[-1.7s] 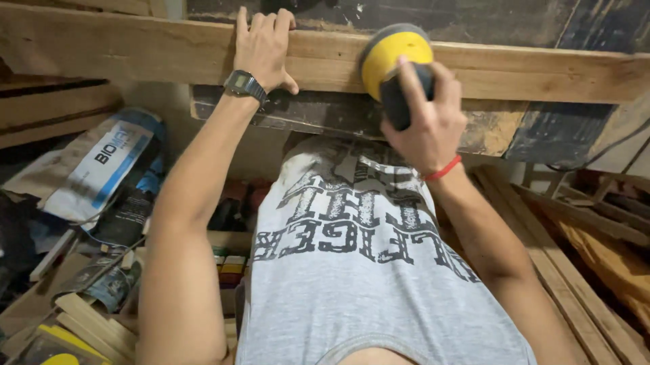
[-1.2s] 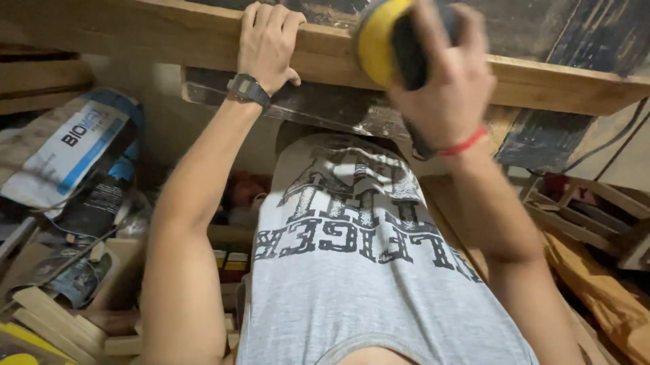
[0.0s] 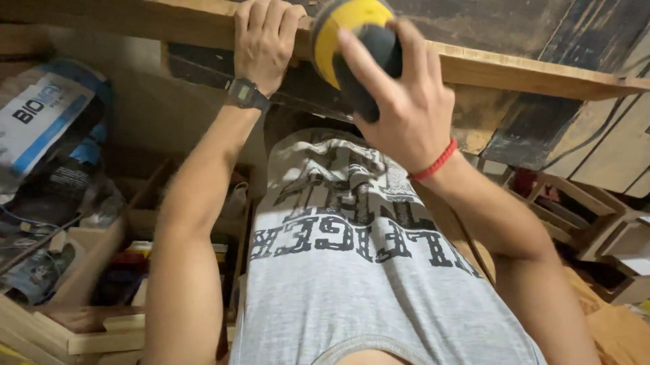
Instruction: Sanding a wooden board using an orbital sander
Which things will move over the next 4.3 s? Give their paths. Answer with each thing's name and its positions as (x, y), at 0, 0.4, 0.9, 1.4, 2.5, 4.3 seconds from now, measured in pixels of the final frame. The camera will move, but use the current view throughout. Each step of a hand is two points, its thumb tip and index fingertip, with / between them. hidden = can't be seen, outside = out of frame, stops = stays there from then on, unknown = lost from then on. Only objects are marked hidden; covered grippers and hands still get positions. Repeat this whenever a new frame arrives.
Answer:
long wooden board: (305, 39) (307, 47) (305, 39) (315, 42) (325, 55) (317, 61)
yellow and black orbital sander: (357, 53) (445, 49) (357, 53) (438, 58) (470, 81) (427, 71)
left hand: (285, 9)/(296, 16) (301, 15)/(295, 14) (287, 9)/(295, 18) (273, 16)/(293, 18) (278, 41)/(302, 41) (290, 41)/(294, 62)
right hand: (362, 89)/(346, 38) (453, 50)/outside (348, 80)/(346, 49) (439, 85)/(469, 19) (470, 107)/(504, 41) (431, 101)/(442, 30)

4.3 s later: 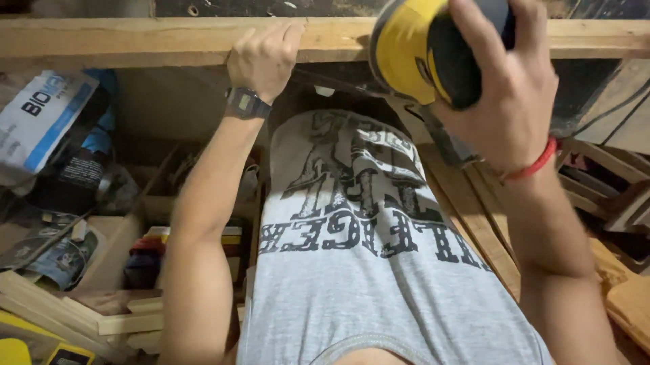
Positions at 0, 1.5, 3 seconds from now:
long wooden board: (315, 41) (366, 3) (357, 4)
yellow and black orbital sander: (435, 53) (518, 16) (550, 48)
left hand: (284, 20)/(289, 43) (300, 44)/outside (291, 47)/outside
right hand: (441, 85)/(452, 5) (509, 22)/outside (561, 55)/(617, 12)

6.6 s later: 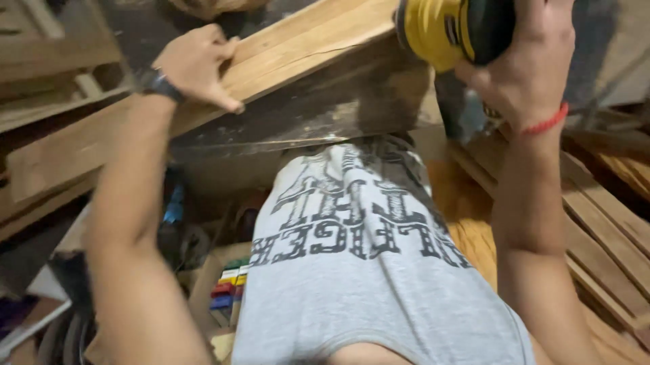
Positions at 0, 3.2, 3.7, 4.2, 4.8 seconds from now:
long wooden board: (295, 49) (236, 29) (257, 71) (252, 68) (261, 62)
yellow and black orbital sander: (454, 32) hidden (343, 68) (258, 94) (270, 84)
left hand: (237, 111)/(232, 49) (221, 50)/(205, 35) (227, 67)/(228, 82) (239, 66)/(234, 74) (245, 65)/(241, 67)

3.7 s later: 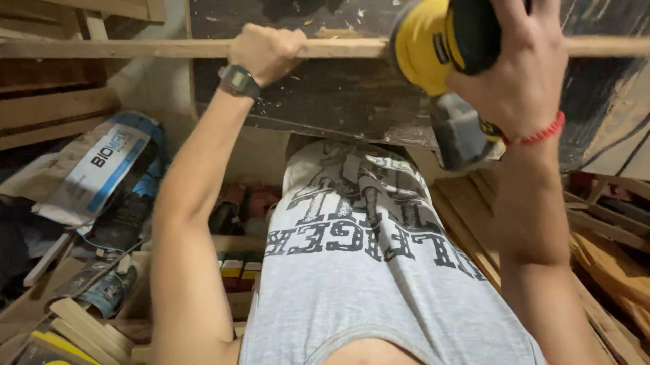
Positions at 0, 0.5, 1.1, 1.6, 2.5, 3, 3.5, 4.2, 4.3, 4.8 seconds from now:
long wooden board: (320, 48) (313, 45) (324, 42) (343, 41) (333, 40) (337, 40) (361, 44) (381, 46) (384, 46) (399, 47)
yellow and black orbital sander: (447, 46) (362, 46) (377, 39) (436, 39) (449, 56) (419, 49) (476, 49) (539, 64) (526, 59) (523, 59)
left hand: (293, 34)/(288, 50) (301, 39)/(295, 44) (306, 41)/(304, 40) (320, 44)/(305, 36) (306, 27)/(311, 29) (308, 43)/(296, 35) (323, 38)/(302, 41) (315, 42)/(302, 42) stops
right hand: (459, 57)/outside (380, 80)/(361, 2) (379, 73)/(371, 11) (406, 41)/(453, 21) (442, 74)/(481, 4) (410, 86)/(425, 21) (447, 70)/(499, 19) (520, 87)/(581, 55) (497, 93)/(552, 34) (521, 79)/(552, 83)

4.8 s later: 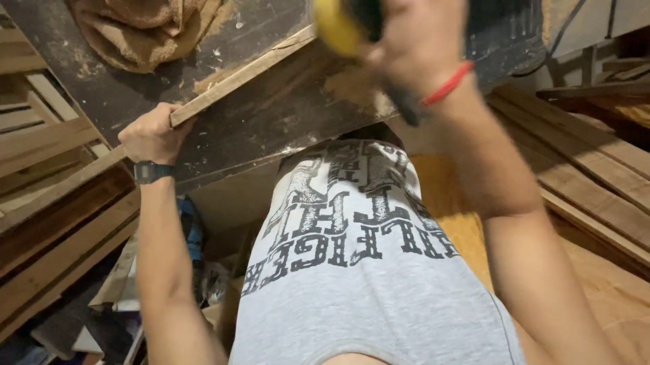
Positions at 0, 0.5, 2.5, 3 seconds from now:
long wooden board: (269, 61) (258, 67) (199, 111) (199, 116)
yellow and black orbital sander: (350, 22) (346, 29) hidden (187, 123)
left hand: (194, 106)/(178, 113) (192, 107)/(179, 113) (173, 118)/(179, 126) (182, 127)/(187, 130)
right hand: (365, 39)/(392, 28) (339, 66)/(346, 3) unknown

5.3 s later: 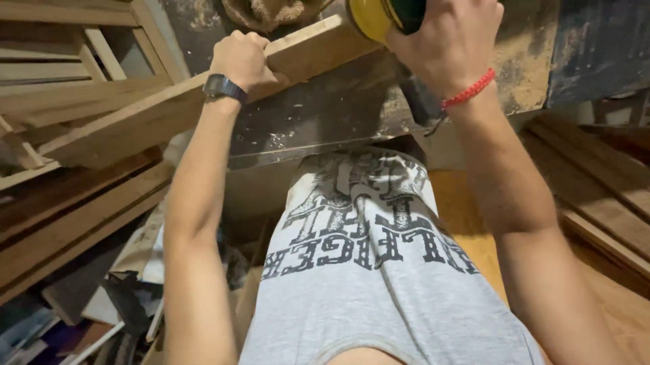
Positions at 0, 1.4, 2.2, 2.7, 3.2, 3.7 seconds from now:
long wooden board: (310, 53) (333, 59) (353, 58) (341, 64) (306, 83) (288, 97)
yellow and black orbital sander: hidden (390, 19) outside (472, 6) (391, 29) (344, 57)
left hand: (287, 81)/(264, 53) (299, 97)/(277, 83) (311, 107)/(280, 82) (308, 119)/(290, 65) (316, 108)/(272, 62) (314, 111)/(269, 63)

